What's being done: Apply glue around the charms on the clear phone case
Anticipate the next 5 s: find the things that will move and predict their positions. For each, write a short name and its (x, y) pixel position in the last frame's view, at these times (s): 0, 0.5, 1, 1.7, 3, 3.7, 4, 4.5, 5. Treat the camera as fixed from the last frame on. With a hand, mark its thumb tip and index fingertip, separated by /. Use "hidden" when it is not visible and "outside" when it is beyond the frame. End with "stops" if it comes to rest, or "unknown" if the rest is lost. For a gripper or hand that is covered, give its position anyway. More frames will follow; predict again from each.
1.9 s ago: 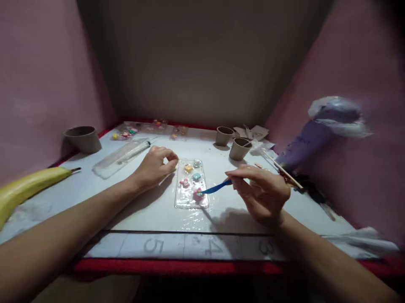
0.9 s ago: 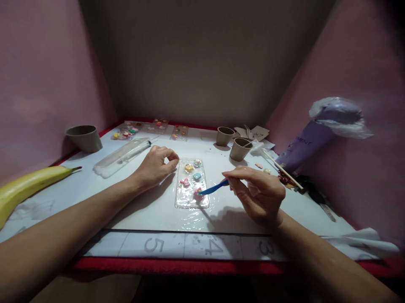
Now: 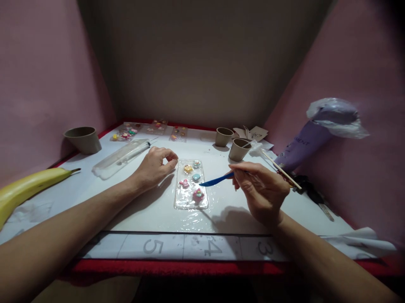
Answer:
blue plastic spatula knife: (221, 178) (223, 177) (221, 171) (226, 162) (221, 184) (219, 185) (217, 185) (223, 181) (224, 180)
left hand: (177, 161)/(177, 163) (176, 151)/(174, 146) (173, 142)/(174, 147) (171, 148)/(167, 133) (168, 144)/(165, 130) stops
right hand: (237, 174)/(231, 167) (234, 173)/(230, 166) (233, 166)/(229, 162) (242, 153)/(238, 151) (233, 182)/(223, 176) (230, 185)/(217, 179) (229, 184)/(216, 176) (235, 181)/(226, 171) (234, 178)/(224, 171)

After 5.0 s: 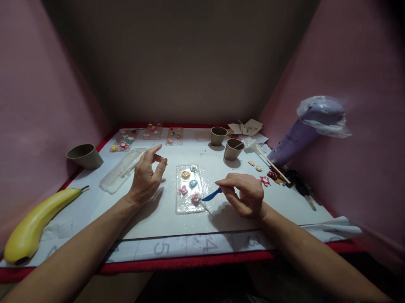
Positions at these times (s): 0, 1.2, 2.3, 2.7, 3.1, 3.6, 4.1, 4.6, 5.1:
blue plastic spatula knife: (216, 193) (215, 192) (220, 187) (221, 182) (222, 179) (216, 175) (219, 177) (217, 182) (219, 179)
left hand: (165, 160)/(162, 146) (165, 160)/(161, 146) (166, 160)/(162, 146) (160, 157)/(155, 142) (158, 148)/(152, 129) (220, 239)/(239, 234) (253, 270)/(261, 264) (251, 266)/(254, 260) (253, 275)/(256, 268)
right hand: (225, 190)/(215, 186) (224, 191)/(213, 187) (231, 178)/(227, 172) (231, 169)/(225, 168) (231, 165)/(226, 165) (227, 163)/(222, 164) (223, 163)/(221, 167) (220, 168)/(219, 172) (224, 164)/(223, 168)

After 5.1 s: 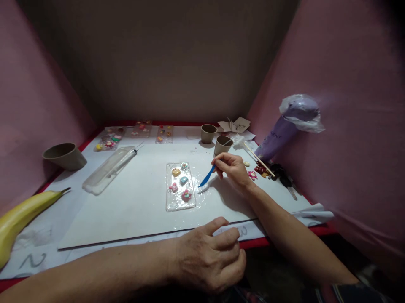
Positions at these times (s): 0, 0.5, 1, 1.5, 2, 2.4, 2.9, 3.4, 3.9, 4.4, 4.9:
blue plastic spatula knife: (208, 175) (206, 172) (209, 172) (209, 179) (209, 190) (210, 189) (205, 175) (206, 186) (209, 197) (214, 182) (211, 194)
left hand: (240, 264)/(244, 257) (242, 261)/(241, 254) (238, 259)/(238, 256) (238, 256)/(236, 254) (238, 255)/(235, 254) (238, 258)/(235, 255) (237, 256)/(233, 254) (237, 255)/(235, 252) (238, 258)/(235, 255) (239, 262)/(234, 260) (238, 262)/(235, 259)
right hand: (214, 160)/(212, 164) (217, 171)/(214, 173) (215, 169)/(212, 171) (217, 177)/(213, 181) (218, 186)/(214, 191) (216, 186)/(217, 188) (211, 172)/(208, 176) (212, 181)/(210, 186) (215, 192)/(215, 197) (220, 180)/(220, 185) (221, 190)/(217, 195)

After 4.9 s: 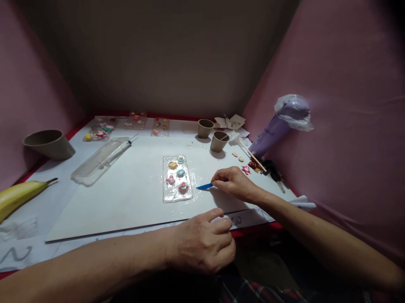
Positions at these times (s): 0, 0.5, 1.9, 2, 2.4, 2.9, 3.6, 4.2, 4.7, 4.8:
blue plastic spatula knife: (208, 186) (206, 194) (193, 154) (192, 156) stops
left hand: (233, 247)/(230, 245) (236, 254)/(235, 248) (233, 243)/(233, 242) (234, 243)/(234, 243) (235, 239)/(232, 240) (234, 237)/(231, 238) stops
right hand: (217, 183)/(213, 188) (217, 191)/(212, 196) (203, 159)/(197, 157) (202, 161)/(196, 158) (199, 157)/(195, 159) stops

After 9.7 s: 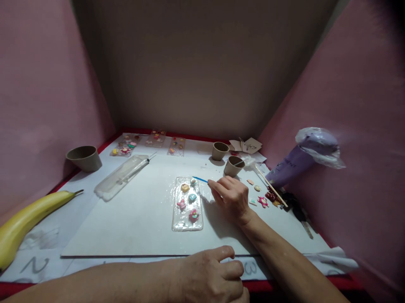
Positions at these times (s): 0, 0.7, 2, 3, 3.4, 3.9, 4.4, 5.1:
blue plastic spatula knife: (204, 180) (201, 188) (201, 189) (200, 189) stops
right hand: (214, 183)/(210, 186) (211, 188)/(207, 190) (210, 188)/(208, 193) (209, 188)/(207, 193) (208, 188)/(206, 193) stops

